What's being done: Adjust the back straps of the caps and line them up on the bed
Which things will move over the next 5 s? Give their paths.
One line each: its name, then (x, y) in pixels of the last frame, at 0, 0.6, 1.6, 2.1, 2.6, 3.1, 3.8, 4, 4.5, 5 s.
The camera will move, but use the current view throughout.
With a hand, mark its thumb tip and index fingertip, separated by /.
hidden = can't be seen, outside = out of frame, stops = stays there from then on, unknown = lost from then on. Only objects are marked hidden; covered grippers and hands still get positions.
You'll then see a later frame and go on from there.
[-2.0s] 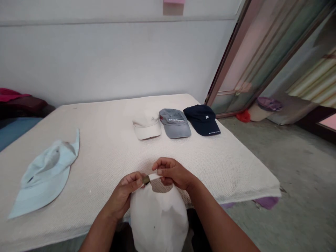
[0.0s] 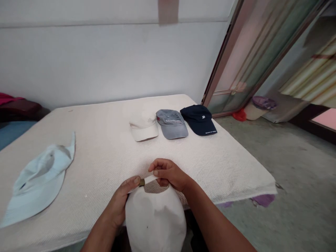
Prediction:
white cap with black CK logo: (156, 218) (143, 205) (171, 170) (222, 161) stops
light blue cap with polo logo: (39, 182) (39, 182) (39, 182) (39, 182) (39, 182) (39, 182) (39, 182) outside (50, 181) (133, 190)
left hand: (142, 180)/(142, 184) (122, 170)/(128, 171) (154, 160)/(155, 149) (187, 165)/(192, 163) (180, 168)/(184, 167) (133, 173)/(132, 171) (32, 222)/(26, 219) (36, 210)/(22, 223) (90, 200)/(82, 215) (110, 204)/(128, 199)
right hand: (154, 174)/(152, 171) (159, 172)/(156, 169) (207, 165)/(199, 159) (248, 156)/(239, 153) (257, 153)/(252, 149) (172, 159)/(166, 159) (113, 181)/(109, 183) (113, 182)/(108, 185) (122, 165)/(116, 171) (155, 161)/(148, 157)

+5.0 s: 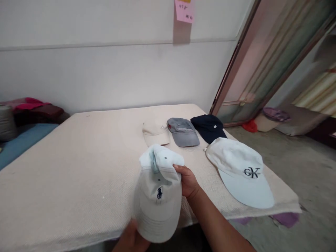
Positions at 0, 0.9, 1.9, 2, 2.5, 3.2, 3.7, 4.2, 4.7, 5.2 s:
light blue cap with polo logo: (159, 192) (159, 202) (162, 212) (162, 212) (168, 221) (167, 223) (167, 224) (167, 224) stops
left hand: (131, 205)/(145, 202) (138, 192)/(140, 185) (142, 203)/(151, 187) (143, 192)/(153, 188) (158, 187)/(161, 181) (155, 182)/(158, 181) (156, 182)/(157, 185) (159, 183)/(160, 185) (157, 184)/(159, 185) (161, 184)/(161, 185)
right hand: (173, 166)/(166, 162) (179, 181)/(170, 172) (185, 178)/(179, 173) (186, 177)/(180, 173) (182, 175)/(179, 172) (178, 168)/(176, 171) (169, 179)/(167, 183) stops

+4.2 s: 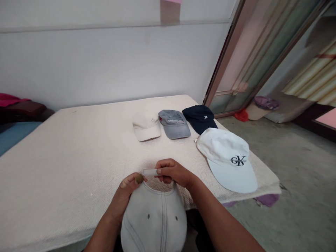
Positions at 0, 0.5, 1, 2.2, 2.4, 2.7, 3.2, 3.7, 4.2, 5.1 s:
light blue cap with polo logo: (154, 216) (154, 217) (156, 218) (155, 218) (155, 219) (155, 220) (156, 223) (156, 223) (156, 222) (157, 220)
left hand: (143, 178)/(145, 180) (143, 178)/(145, 179) (146, 178)/(147, 179) (145, 178)/(145, 180) (145, 178)/(144, 182) (145, 178)/(146, 183) (151, 182)/(149, 188) (150, 184)/(149, 189) (149, 180)/(149, 187) (150, 180)/(148, 185)
right hand: (158, 172)/(159, 177) (156, 175)/(156, 179) (155, 173)/(156, 177) (153, 174)/(156, 178) (152, 177)/(155, 180) (155, 181)/(155, 181) (156, 186)/(157, 186) (155, 185)/(158, 186) (154, 179)/(157, 181) (153, 179)/(155, 179)

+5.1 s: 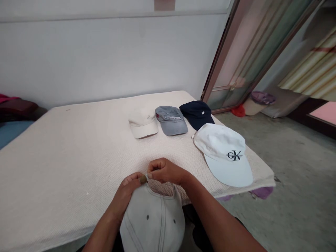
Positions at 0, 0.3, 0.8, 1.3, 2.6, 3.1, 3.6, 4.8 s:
light blue cap with polo logo: (153, 218) (153, 218) (154, 218) (154, 218) (156, 218) (169, 207) (186, 242) hidden
left hand: (146, 177)/(144, 183) (145, 176)/(144, 183) (147, 177)/(145, 182) (150, 175)/(156, 175) (153, 182)/(152, 183) (166, 177)/(165, 180) (175, 208)/(170, 213) unknown
right hand: (149, 177)/(151, 177) (149, 178)/(151, 178) (151, 177)/(153, 176) (151, 179)/(146, 174) (156, 179)/(157, 179) (166, 175)/(167, 178) (190, 208)/(187, 205) unknown

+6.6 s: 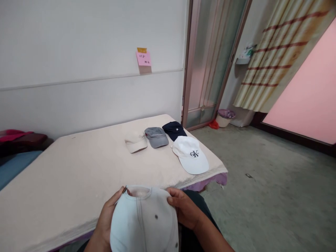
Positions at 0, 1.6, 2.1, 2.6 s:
light blue cap with polo logo: (144, 220) (158, 168) stops
left hand: (130, 188)/(134, 192) (152, 183)/(149, 179) (150, 182)/(149, 179) (149, 181)/(148, 179)

